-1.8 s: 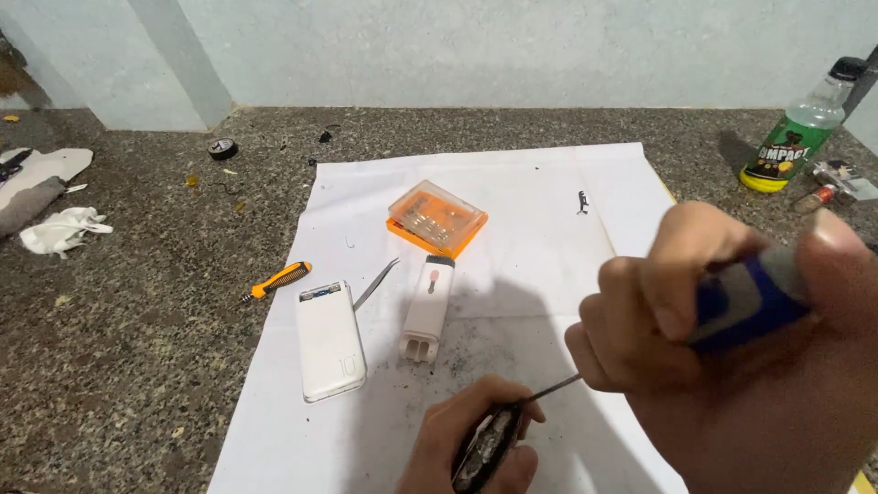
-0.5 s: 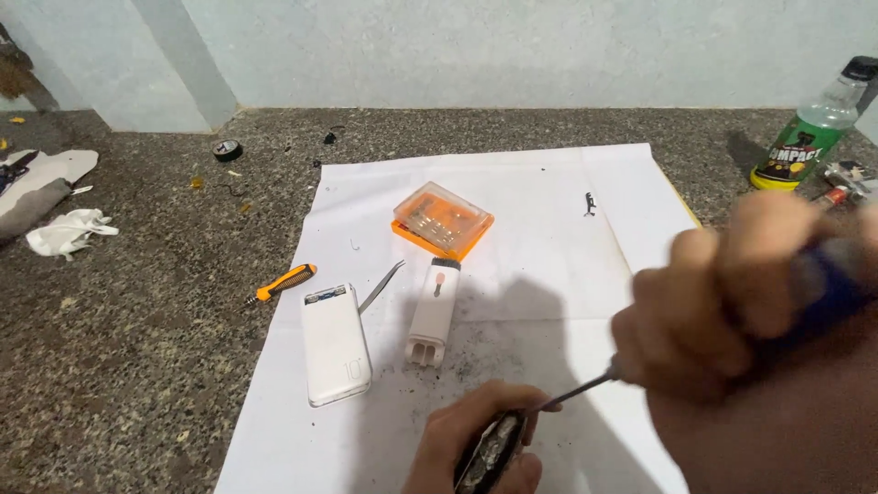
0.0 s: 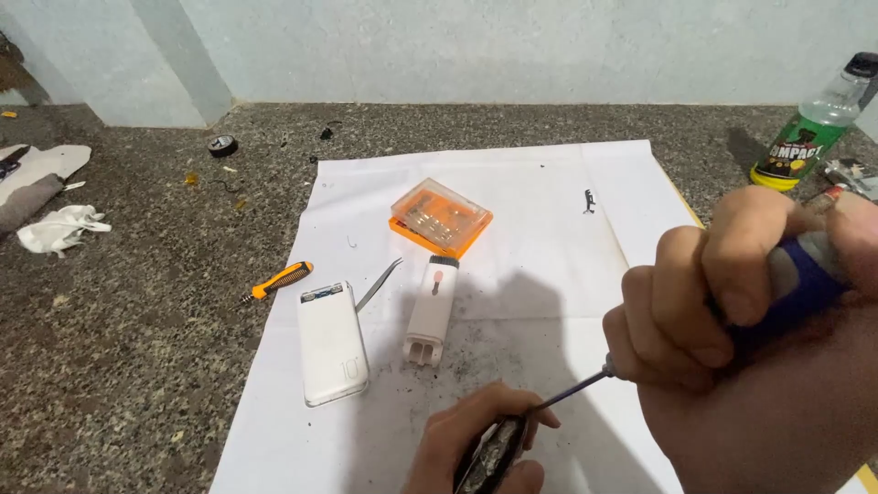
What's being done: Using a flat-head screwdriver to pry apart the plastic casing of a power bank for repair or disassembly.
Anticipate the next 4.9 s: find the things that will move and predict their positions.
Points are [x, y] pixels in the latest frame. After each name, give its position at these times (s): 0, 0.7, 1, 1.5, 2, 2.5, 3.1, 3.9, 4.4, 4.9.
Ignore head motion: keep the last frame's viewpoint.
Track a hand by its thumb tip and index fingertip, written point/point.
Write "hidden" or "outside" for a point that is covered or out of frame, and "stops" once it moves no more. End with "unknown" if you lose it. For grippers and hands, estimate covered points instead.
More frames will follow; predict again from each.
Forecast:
blue-handled flat-head screwdriver: [761, 302] [760, 304] [766, 303] [562, 320] [585, 317] [602, 315] [537, 331] [513, 328] [510, 326] [536, 311]
rose-gold power bank with open end: [490, 457] [492, 454] [495, 454] [494, 443] [501, 409] [488, 409] [478, 407] [480, 399] [476, 394] [474, 390]
left hand: [530, 476]/[554, 428] [539, 472]/[549, 420] [542, 473]/[552, 425] [534, 457]/[547, 421] [532, 409]/[552, 387] [497, 425]/[518, 398] [485, 434]/[503, 402] [488, 431]/[516, 391] [483, 429]/[511, 392] [487, 423]/[510, 389]
right hand: [828, 208]/[746, 312] [836, 209]/[747, 308] [841, 203]/[751, 309] outside unknown

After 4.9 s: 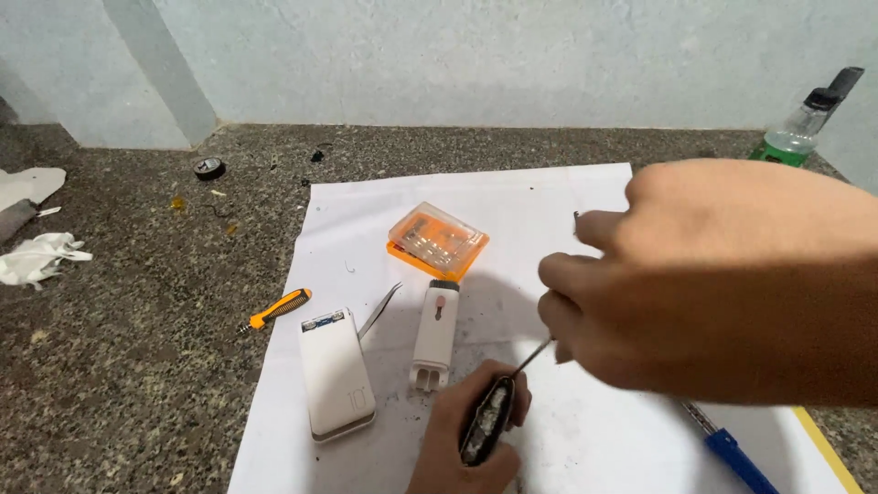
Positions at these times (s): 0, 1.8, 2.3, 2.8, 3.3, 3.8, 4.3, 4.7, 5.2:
blue-handled flat-head screwdriver: [546, 344] [542, 350] [536, 348] [530, 346] [563, 360] [594, 371] [613, 372] [613, 380] [626, 368]
rose-gold power bank with open end: [487, 420] [483, 417] [485, 420] [493, 425] [505, 433] [514, 439] [529, 450] [521, 445] [529, 446]
left hand: [501, 452]/[522, 418] [492, 453]/[516, 412] [493, 454]/[517, 416] [497, 462]/[518, 421] [514, 463]/[532, 425] [530, 468]/[537, 432] [545, 476]/[549, 436] [531, 475]/[541, 433] [546, 475]/[550, 433]
right hand: [605, 286]/[637, 310] [562, 340]/[637, 327] unknown

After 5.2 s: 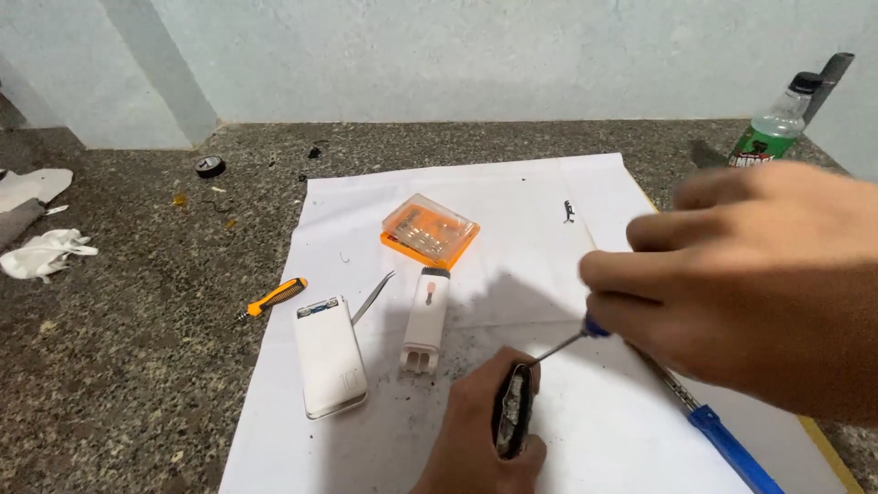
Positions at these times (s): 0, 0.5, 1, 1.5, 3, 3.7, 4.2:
blue-handled flat-head screwdriver: [595, 325] [606, 338] [639, 354] [675, 377] [544, 456] stops
rose-gold power bank with open end: [513, 410] [487, 403] [548, 428] [515, 429] [373, 470] stops
left hand: [529, 437]/[533, 398] [498, 434]/[513, 397] [557, 448]/[562, 407] [528, 450]/[513, 374] outside/[437, 424] outside/[440, 429] outside/[439, 432]
right hand: [614, 275]/[662, 311] [634, 313]/[653, 312] [667, 324]/[654, 321] [683, 400]/[653, 358] [537, 465]/[542, 441] stops

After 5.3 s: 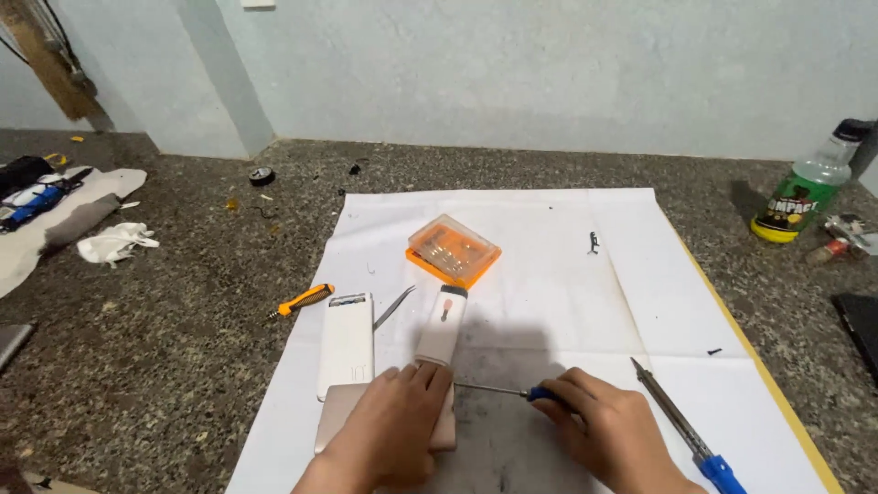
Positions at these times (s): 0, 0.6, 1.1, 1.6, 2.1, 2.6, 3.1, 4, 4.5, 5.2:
blue-handled flat-head screwdriver: [538, 395] [535, 409] [536, 419] [536, 409] [534, 404] [538, 423] [534, 420] [532, 421] [531, 417] [531, 406]
rose-gold power bank with open end: [387, 419] [388, 432] [380, 453] stops
left hand: [421, 455]/[444, 392] [436, 465]/[439, 395] outside/[435, 422] [411, 486]/[435, 422] [421, 470]/[436, 426] [406, 447]/[434, 414] [420, 458]/[433, 418] [423, 465]/[433, 430] [433, 468]/[437, 431] [405, 476]/[432, 433]
right hand: [538, 403]/[539, 389] [539, 414]/[542, 404] [533, 428]/[539, 407] [539, 415]/[539, 394] [540, 410]/[545, 391] [555, 434]/[549, 416] [537, 425]/[534, 409] [548, 432]/[545, 418] [521, 427]/[530, 412] [520, 407]/[535, 402]

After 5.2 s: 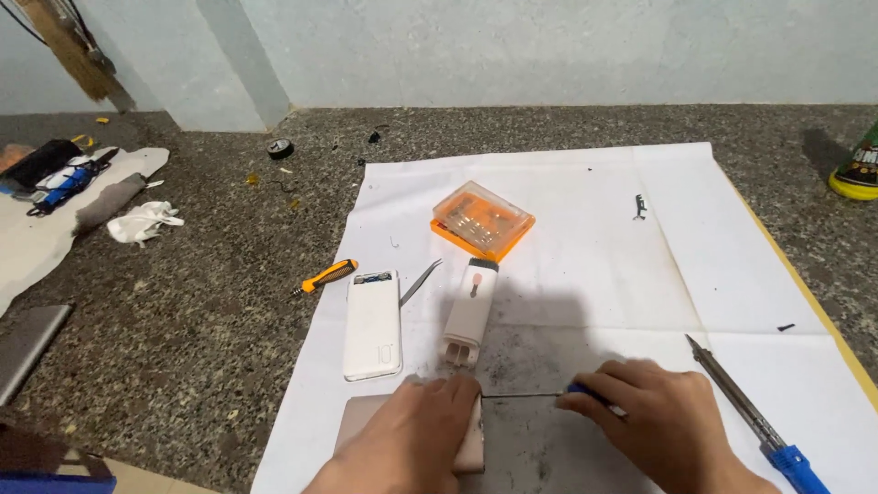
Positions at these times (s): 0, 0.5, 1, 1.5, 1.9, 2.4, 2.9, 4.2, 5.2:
blue-handled flat-head screwdriver: [575, 392] [575, 390] [574, 395] [572, 392] [597, 407] [636, 429] [627, 408] [780, 310] [804, 324]
rose-gold power bank with open end: [410, 434] [410, 435] [410, 433] [409, 432] [417, 438] [538, 464] [522, 416] [544, 428] [544, 431]
left hand: [438, 463]/[466, 418] [449, 465]/[469, 423] [436, 460]/[463, 431] [434, 461]/[459, 430] [465, 480]/[461, 438] [586, 490]/[558, 456] [544, 461]/[500, 375] [601, 449]/[609, 390] [589, 427]/[609, 408]
right hand: [563, 394]/[580, 388] [578, 395]/[579, 381] [561, 420]/[571, 387] [562, 402]/[569, 385] [581, 366]/[635, 428] [645, 412]/[628, 457] [645, 437]/[636, 407] outside outside

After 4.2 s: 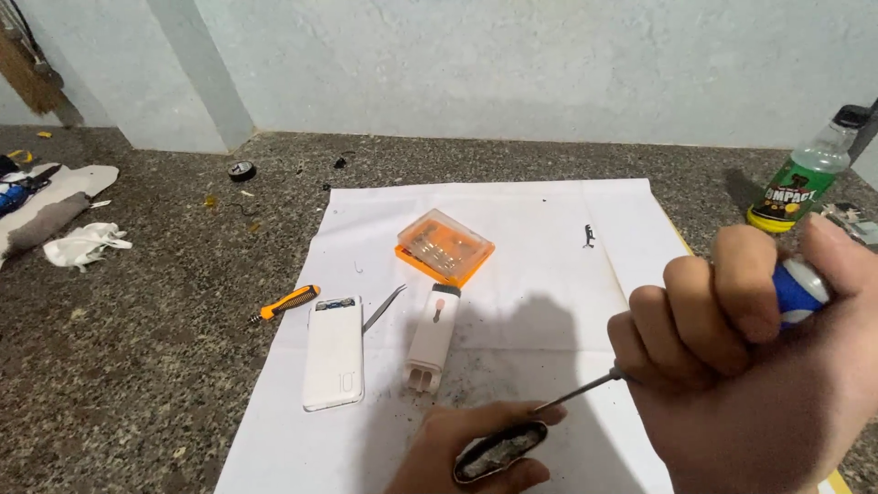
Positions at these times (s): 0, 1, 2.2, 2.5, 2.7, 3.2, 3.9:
blue-handled flat-head screwdriver: [686, 340] [705, 351] [726, 345] [726, 341] [746, 318] [703, 313] [586, 317]
rose-gold power bank with open end: [499, 453] [499, 456] [501, 457] [502, 459] [499, 455] [505, 451] [497, 386]
left hand: [551, 471]/[558, 414] [540, 450]/[558, 430] [531, 454]/[547, 421] [540, 453]/[553, 423] [533, 458]/[544, 413] [538, 453]/[556, 409] [522, 391]/[541, 368]
right hand: [803, 226]/[758, 336] [818, 229]/[779, 342] [794, 254]/[710, 349] [792, 252]/[717, 351] [808, 231]/[744, 336] [752, 225]/[690, 323] [585, 348]/[643, 315]

